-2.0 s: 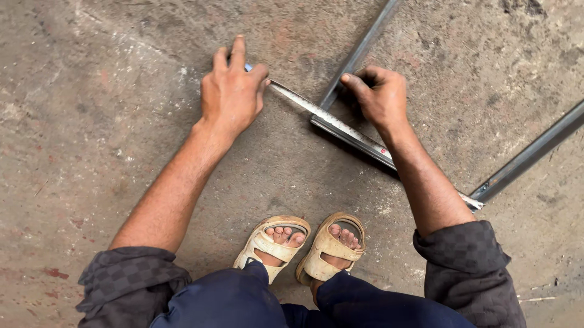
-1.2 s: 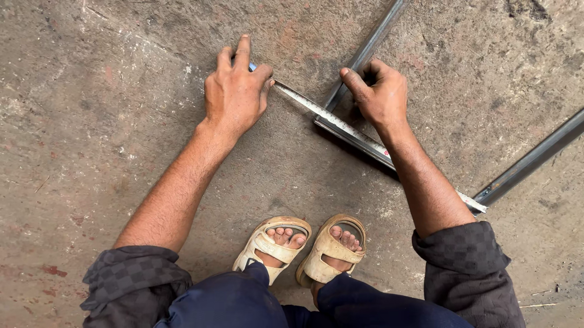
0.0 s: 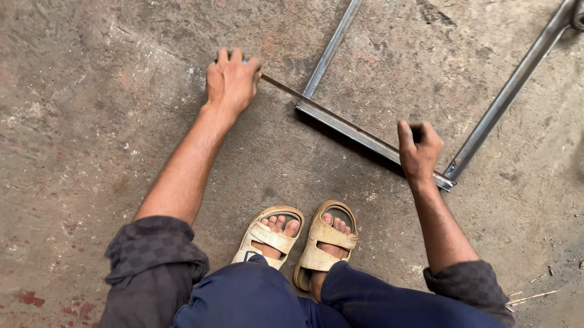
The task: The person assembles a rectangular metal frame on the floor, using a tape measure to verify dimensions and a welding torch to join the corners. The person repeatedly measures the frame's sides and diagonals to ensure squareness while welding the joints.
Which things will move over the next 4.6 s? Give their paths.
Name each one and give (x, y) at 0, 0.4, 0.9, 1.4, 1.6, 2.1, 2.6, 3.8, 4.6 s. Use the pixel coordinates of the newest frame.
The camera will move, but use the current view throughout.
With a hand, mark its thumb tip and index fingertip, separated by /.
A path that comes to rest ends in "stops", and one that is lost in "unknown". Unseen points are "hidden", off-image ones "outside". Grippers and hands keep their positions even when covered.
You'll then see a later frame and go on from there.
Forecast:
blue and white tape measure: (243, 73) (273, 161) (291, 181) (284, 177) (285, 176) (286, 183) (307, 136) (292, 147) (286, 150)
left hand: (255, 75)/(252, 71) (282, 163)/(282, 157) (299, 170)/(297, 168) (294, 160)/(290, 160) (294, 162)/(292, 163) (295, 174)/(293, 163) (314, 118)/(314, 119) (297, 133)/(292, 132) (289, 129)/(284, 132)
right hand: (403, 124)/(405, 132) (376, 159)/(369, 157) (317, 161)/(313, 159) (305, 150)/(309, 148) (307, 147)/(310, 147) (409, 35)/(407, 49) (398, 6)/(387, 19) (346, 91)/(364, 73) (342, 133)/(352, 91)

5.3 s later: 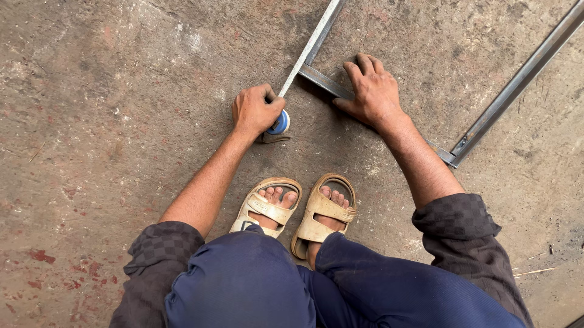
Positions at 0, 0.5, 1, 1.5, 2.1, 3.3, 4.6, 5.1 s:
blue and white tape measure: (277, 122) (276, 122) (277, 123) (277, 123) (302, 142) (293, 144) (267, 79) (274, 73)
left hand: (279, 101)/(273, 105) (277, 101)/(272, 105) (279, 102)/(273, 106) (279, 103)/(273, 106) (305, 116)/(301, 117) (323, 133)/(306, 127) (294, 73)/(282, 66) (301, 68)/(288, 61)
right hand: (336, 105)/(348, 62) (335, 106)/(350, 63) (333, 107)/(350, 65) (333, 108)/(351, 65) (427, 27)/(397, 31) (428, 134)/(401, 137) (429, 138)/(416, 152) (429, 144)/(414, 155)

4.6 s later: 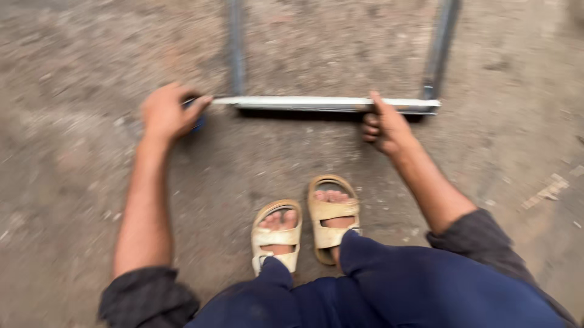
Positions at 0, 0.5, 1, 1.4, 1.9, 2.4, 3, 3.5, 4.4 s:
blue and white tape measure: (193, 117) (197, 107) (197, 110) (199, 134) (189, 106) (181, 4) (217, 6) stops
left hand: (209, 100)/(199, 98) (214, 92)/(203, 91) (213, 92)/(203, 92) (222, 119)/(217, 117) (190, 75)/(172, 71) outside outside (236, 11)/outside outside
right hand: (373, 92)/(368, 111) (373, 98)/(365, 115) (376, 98)/(366, 114) (382, 93)/(366, 99) (364, 101)/(356, 101) (407, 82)/(396, 84) outside outside outside

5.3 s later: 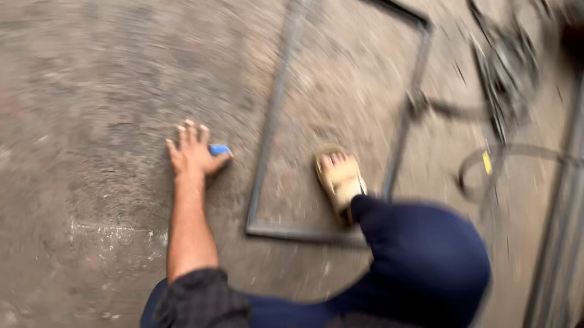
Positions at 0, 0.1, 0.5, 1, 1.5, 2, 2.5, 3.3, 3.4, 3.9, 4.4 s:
black welding electrode holder with rod: hidden hidden hidden (459, 184) (446, 226) (436, 257) (432, 255) (422, 263) stops
left hand: (229, 153)/(201, 121) (226, 149)/(198, 118) (233, 140)/(208, 111) (226, 177)/(194, 160) (343, 264)/(336, 230) (340, 257)/(335, 227) (342, 255)/(336, 229) (342, 255)/(334, 230) stops
right hand: (365, 148)/(374, 144) (346, 162)/(354, 157) (433, 180)/(441, 171) (479, 181)/(470, 173) (458, 209)/(438, 209) (436, 244)/(427, 240) (428, 239)/(422, 239) (421, 253)/(416, 249) stops

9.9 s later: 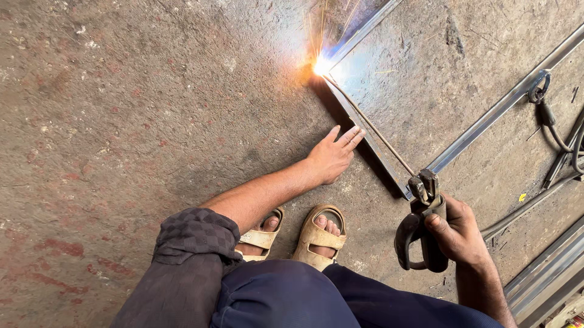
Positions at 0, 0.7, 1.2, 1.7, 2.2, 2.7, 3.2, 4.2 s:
blue and white tape measure: hidden hidden hidden hidden (390, 179) (333, 103) (264, 19) (270, 16)
black welding electrode holder with rod: (428, 222) (492, 209) (458, 244) (436, 259) stops
left hand: (339, 168)/(342, 151) (328, 166)/(333, 146) (282, 6)/outside unknown
right hand: (431, 218)/(421, 210) (480, 198)/(505, 205) (454, 237)/(477, 251) (431, 208)/(447, 196) (405, 178)/(383, 174) (416, 187)/(407, 187) (402, 183)/(397, 187) (403, 187)/(399, 190)

